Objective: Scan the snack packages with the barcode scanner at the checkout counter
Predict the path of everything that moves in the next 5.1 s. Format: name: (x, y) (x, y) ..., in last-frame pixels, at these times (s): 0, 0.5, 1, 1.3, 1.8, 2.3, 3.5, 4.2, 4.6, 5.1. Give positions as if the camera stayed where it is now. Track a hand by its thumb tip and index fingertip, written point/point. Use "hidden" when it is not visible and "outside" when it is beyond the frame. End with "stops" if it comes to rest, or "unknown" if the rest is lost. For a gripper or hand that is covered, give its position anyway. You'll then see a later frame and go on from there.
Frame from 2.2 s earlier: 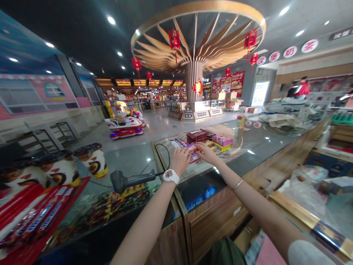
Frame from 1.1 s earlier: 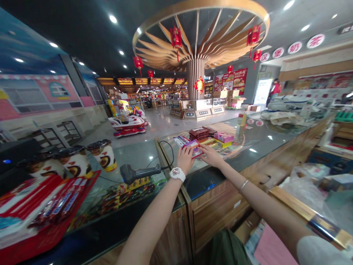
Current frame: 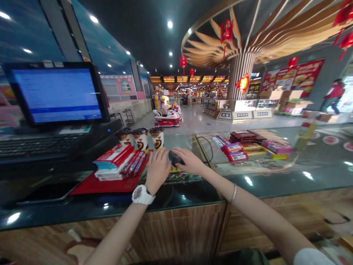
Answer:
red and blue snack bar: (139, 163) (139, 163) (139, 163) (139, 164) (140, 164) (142, 166) (176, 147) (186, 142) (189, 144) (184, 143)
left hand: (169, 162)/(170, 152) (143, 170)/(140, 160) (139, 171)/(140, 164) (138, 170)/(139, 165) (137, 170)/(138, 169) (142, 174)/(142, 171) (174, 152)/(178, 146) (177, 147)/(182, 143) (182, 148)/(186, 143) (178, 148)/(182, 143)
right hand: (177, 165)/(170, 151) (152, 166)/(143, 157) (145, 167)/(136, 163) (145, 165)/(136, 163) (147, 166)/(140, 164) (154, 169)/(142, 166) (182, 149)/(178, 146) (197, 146)/(195, 141) (195, 146)/(193, 143) (194, 148)/(195, 138)

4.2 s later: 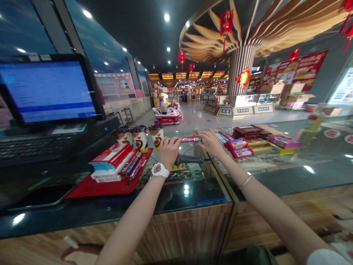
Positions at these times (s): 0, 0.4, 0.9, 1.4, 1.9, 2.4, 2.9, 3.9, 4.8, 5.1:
black handheld barcode scanner: (184, 159) (184, 159) (184, 159) (183, 159) (189, 158) (206, 142) (203, 145) (196, 147) (191, 157) (194, 153)
red and blue snack bar: (188, 139) (190, 141) (185, 140) (183, 140) (181, 141) (177, 139) (177, 140) (175, 138) (178, 140) (187, 142)
left hand: (178, 144)/(183, 140) (183, 146)/(187, 140) (178, 145)/(183, 140) (177, 145)/(180, 141) (177, 145)/(180, 141) (173, 144)/(175, 140) (173, 144)/(176, 141) (171, 143)/(174, 139) (175, 145)/(178, 140) (183, 146)/(186, 141)
right hand: (198, 143)/(196, 137) (196, 143)/(194, 140) (196, 145)/(197, 135) (189, 167)/(184, 156) (198, 163)/(191, 158) (206, 148)/(204, 143) (205, 153)/(202, 147) (199, 156)/(196, 146) (195, 161)/(192, 153) (199, 150)/(195, 139)

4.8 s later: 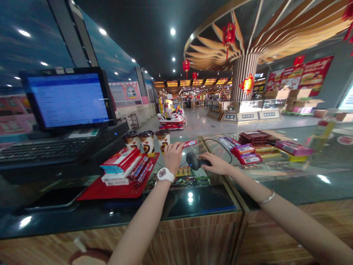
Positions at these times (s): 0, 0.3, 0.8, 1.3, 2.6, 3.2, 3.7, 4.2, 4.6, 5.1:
red and blue snack bar: (186, 144) (195, 146) (208, 149) (237, 147) (275, 156) (273, 154) (276, 161) stops
red and blue snack bar: (244, 149) (244, 149) (244, 149) (244, 149) (244, 149) (244, 149) (242, 146) (239, 144) (237, 124) (280, 160)
left hand: (182, 149)/(185, 144) (191, 150)/(193, 146) (201, 153)/(203, 151) (225, 152)/(228, 153) (266, 165)/(266, 164) (268, 165)/(267, 159) (250, 150)/(251, 145) (238, 148)/(237, 146) (238, 148)/(237, 144) (271, 170)/(275, 170)
right hand: (202, 166)/(199, 158) (206, 154)/(202, 144) (213, 151)/(206, 147) (245, 152)/(240, 150) (288, 163)/(277, 157) (282, 163)/(275, 154) (266, 147)/(260, 141) (233, 139)/(234, 138) (247, 131)/(243, 124) (292, 162)/(287, 155)

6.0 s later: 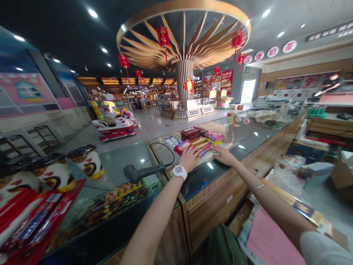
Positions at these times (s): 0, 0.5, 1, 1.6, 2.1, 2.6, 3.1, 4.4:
red and blue snack bar: (49, 219) (49, 219) (49, 219) (56, 221) (61, 222) (61, 208) (110, 174) (137, 158)
left hand: (199, 157)/(201, 152) (170, 168)/(173, 160) (101, 193)/(108, 181) (59, 225)/(63, 212) (56, 234)/(63, 222) (53, 228)/(65, 211) (103, 183)/(111, 173) (130, 169)/(129, 159)
right hand: (214, 156)/(209, 148) (186, 165)/(179, 155) (132, 186)/(118, 176) (87, 212)/(64, 208) (87, 214)/(60, 221) (78, 204)/(70, 206) (119, 171)/(115, 170) (146, 155)/(146, 155)

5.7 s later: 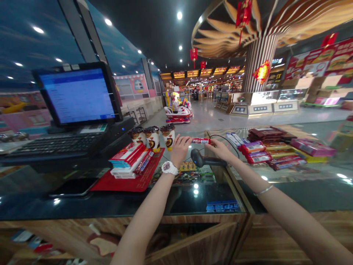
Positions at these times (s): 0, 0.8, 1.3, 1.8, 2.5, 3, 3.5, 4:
black handheld barcode scanner: (204, 160) (202, 159) (207, 153) (218, 142) (218, 143) (206, 152) (204, 157) (206, 155)
red and blue snack bar: (197, 141) (193, 141) (190, 140) (189, 139) (188, 140) (189, 139) (191, 141) (213, 141)
left hand: (188, 145)/(193, 139) (186, 145)/(188, 140) (183, 143)/(186, 139) (183, 143)/(186, 139) (182, 144)/(185, 140) (183, 143)/(186, 139) (185, 144)/(188, 140) (203, 145)/(206, 140)
right hand: (205, 145)/(205, 144) (210, 166)/(203, 159) (213, 160)/(209, 154) (220, 150)/(217, 145) (220, 151)/(217, 146) (213, 161)/(206, 153) (210, 165)/(202, 157) (224, 145)/(218, 137)

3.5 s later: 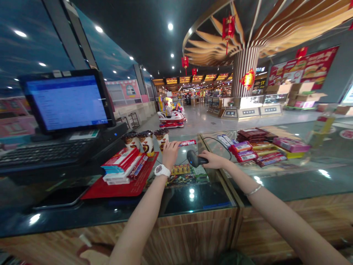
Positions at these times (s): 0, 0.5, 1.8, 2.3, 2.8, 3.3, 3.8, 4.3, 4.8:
red and blue snack bar: (185, 144) (205, 143) (276, 151) (277, 152) (275, 151) (273, 156) stops
left hand: (179, 147)/(181, 143) (195, 147)/(199, 142) (267, 160)/(273, 159) (268, 161)/(272, 161) (268, 160)/(273, 161) (267, 159)/(268, 151) (227, 152)/(228, 144) (166, 161)/(167, 153) (143, 171)/(143, 162)
right hand: (203, 166)/(196, 159) (215, 146)/(210, 139) (287, 158)/(280, 153) (291, 160)/(281, 158) (289, 160)/(279, 156) (285, 159)/(276, 150) (236, 156)/(233, 139) (182, 166)/(174, 151) (151, 168)/(142, 159)

